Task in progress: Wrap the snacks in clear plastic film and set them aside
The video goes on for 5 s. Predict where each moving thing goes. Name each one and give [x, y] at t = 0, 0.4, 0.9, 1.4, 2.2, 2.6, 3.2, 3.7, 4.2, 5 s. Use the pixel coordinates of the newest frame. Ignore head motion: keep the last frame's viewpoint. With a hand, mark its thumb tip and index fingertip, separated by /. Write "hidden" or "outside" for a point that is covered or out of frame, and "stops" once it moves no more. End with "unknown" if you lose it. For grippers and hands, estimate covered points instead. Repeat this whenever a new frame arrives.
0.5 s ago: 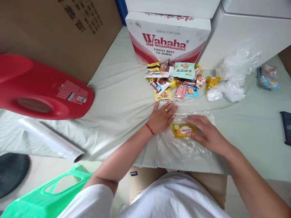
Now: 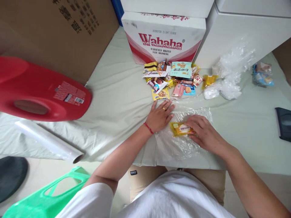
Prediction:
yellow snack packet: [182, 129] [197, 116] [188, 122] [185, 123] [181, 122] stops
small blue snack packet: [189, 90] [189, 90] [189, 90] [189, 90] [189, 90] [189, 90] [187, 105] [184, 120] [181, 122] [188, 112]
right hand: [191, 133]/[183, 123] [204, 115]/[198, 112] [194, 121]/[190, 112] [191, 124]/[182, 116] [192, 89]/[190, 88] [192, 89]/[197, 90] unknown

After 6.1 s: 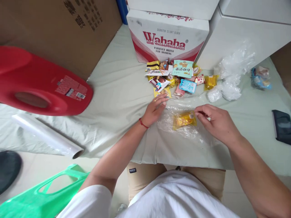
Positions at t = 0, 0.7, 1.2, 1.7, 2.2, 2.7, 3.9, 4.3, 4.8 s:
yellow snack packet: [185, 120] [182, 121] [187, 122] [190, 124] [188, 123] [184, 121] stops
clear plastic film sheet: [186, 121] [183, 121] [185, 121] [182, 121] [180, 119] [178, 117] [184, 116] [184, 118] [183, 119]
left hand: [165, 102]/[170, 100] [163, 101]/[168, 111] [171, 121]/[169, 121] [167, 118]/[164, 122] [168, 122]/[165, 121] [150, 123]/[149, 120] [177, 124]/[180, 118] [172, 119]/[175, 119] [163, 117]/[162, 115]
right hand: [197, 114]/[194, 117] [193, 122]/[198, 125] [202, 124]/[199, 127] [193, 112]/[190, 115] [183, 108]/[181, 110] [181, 107]/[181, 109] [185, 102]/[183, 104] [189, 129]/[182, 131] [188, 132]/[185, 136]

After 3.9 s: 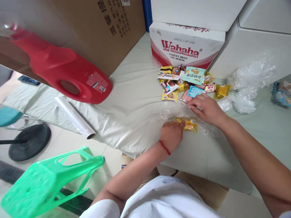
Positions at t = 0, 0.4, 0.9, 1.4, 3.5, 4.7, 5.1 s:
yellow snack packet: [186, 124] [184, 126] [184, 125] [186, 125] [195, 126] hidden [280, 101]
clear plastic film sheet: [187, 121] [188, 123] [188, 124] [188, 125] [195, 127] hidden [280, 101]
left hand: [180, 127]/[184, 122] [176, 122]/[178, 122] [167, 118]/[166, 117] [177, 117]/[164, 106] [189, 147]/[197, 143] [147, 136]/[150, 135] [146, 136]/[150, 135]
right hand: [190, 107]/[188, 109] [190, 134]/[183, 136] [189, 138]/[185, 141] [186, 137]/[184, 138] [195, 133]/[189, 122] unknown

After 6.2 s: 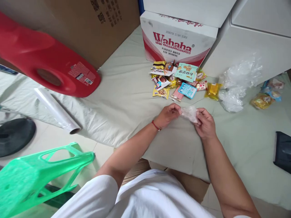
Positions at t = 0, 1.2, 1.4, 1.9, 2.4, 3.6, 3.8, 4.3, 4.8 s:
clear plastic film sheet: [190, 113] [183, 114] [193, 111] [187, 113] [182, 119] [178, 118] [182, 122] [189, 121] [182, 127]
left hand: [184, 113]/[180, 112] [179, 105]/[180, 104] [185, 114]/[184, 105] [178, 102]/[174, 107] [178, 102]/[177, 108] [173, 108]/[173, 109] [177, 112]/[176, 114] [179, 113]/[173, 110] [176, 118]/[173, 120]
right hand: [196, 113]/[197, 113] [190, 116]/[189, 116] [198, 113]/[198, 114] [198, 113]/[198, 114] [190, 120]/[190, 109] [199, 117]/[198, 117] [199, 117]/[194, 109] [196, 116]/[196, 117] [199, 134]/[197, 128]

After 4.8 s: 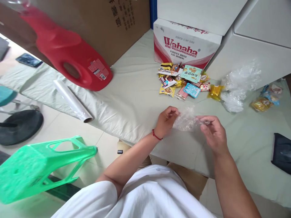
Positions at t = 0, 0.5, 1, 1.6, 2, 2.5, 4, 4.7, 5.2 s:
clear plastic film sheet: [186, 120] [183, 123] [186, 113] [183, 109] [182, 113] [188, 117] [181, 118] [188, 119] [194, 122]
left hand: [181, 111]/[178, 114] [175, 112]/[172, 114] [182, 123]/[177, 130] [176, 117]/[173, 121] [172, 115]/[167, 120] [167, 114]/[161, 116] [159, 104]/[158, 107] [164, 109]/[166, 107] [172, 120]/[171, 119]
right hand: [202, 125]/[200, 121] [197, 122]/[192, 123] [191, 123]/[190, 125] [187, 130]/[189, 129] [198, 127]/[198, 129] [220, 129]/[224, 125] [200, 120]/[206, 118] [213, 126]/[211, 128] [212, 126]/[210, 123]

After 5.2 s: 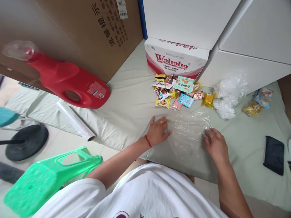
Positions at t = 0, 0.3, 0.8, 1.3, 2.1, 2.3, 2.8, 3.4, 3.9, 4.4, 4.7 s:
clear plastic film sheet: [189, 133] [192, 131] [189, 134] [183, 129] [182, 132] [181, 134] [178, 132] [173, 133] stops
mint green snack packet: [184, 84] [184, 84] [184, 84] [184, 84] [184, 84] [184, 84] [184, 84] [184, 84] [180, 84] [209, 86] hidden
left hand: [168, 132]/[168, 130] [164, 129]/[170, 124] [167, 130]/[164, 131] [162, 126]/[163, 129] [168, 132]/[172, 137] [171, 120]/[176, 124] [167, 122]/[170, 120] [163, 125]/[165, 115] stops
right hand: [206, 135]/[205, 131] [189, 151]/[180, 147] [165, 151]/[159, 143] [189, 132]/[189, 128] [164, 137]/[158, 131] [160, 140]/[155, 136] [165, 146]/[155, 142] [189, 124]/[186, 121] [180, 91]/[181, 79] [206, 88]/[204, 85] [183, 97]/[185, 90]

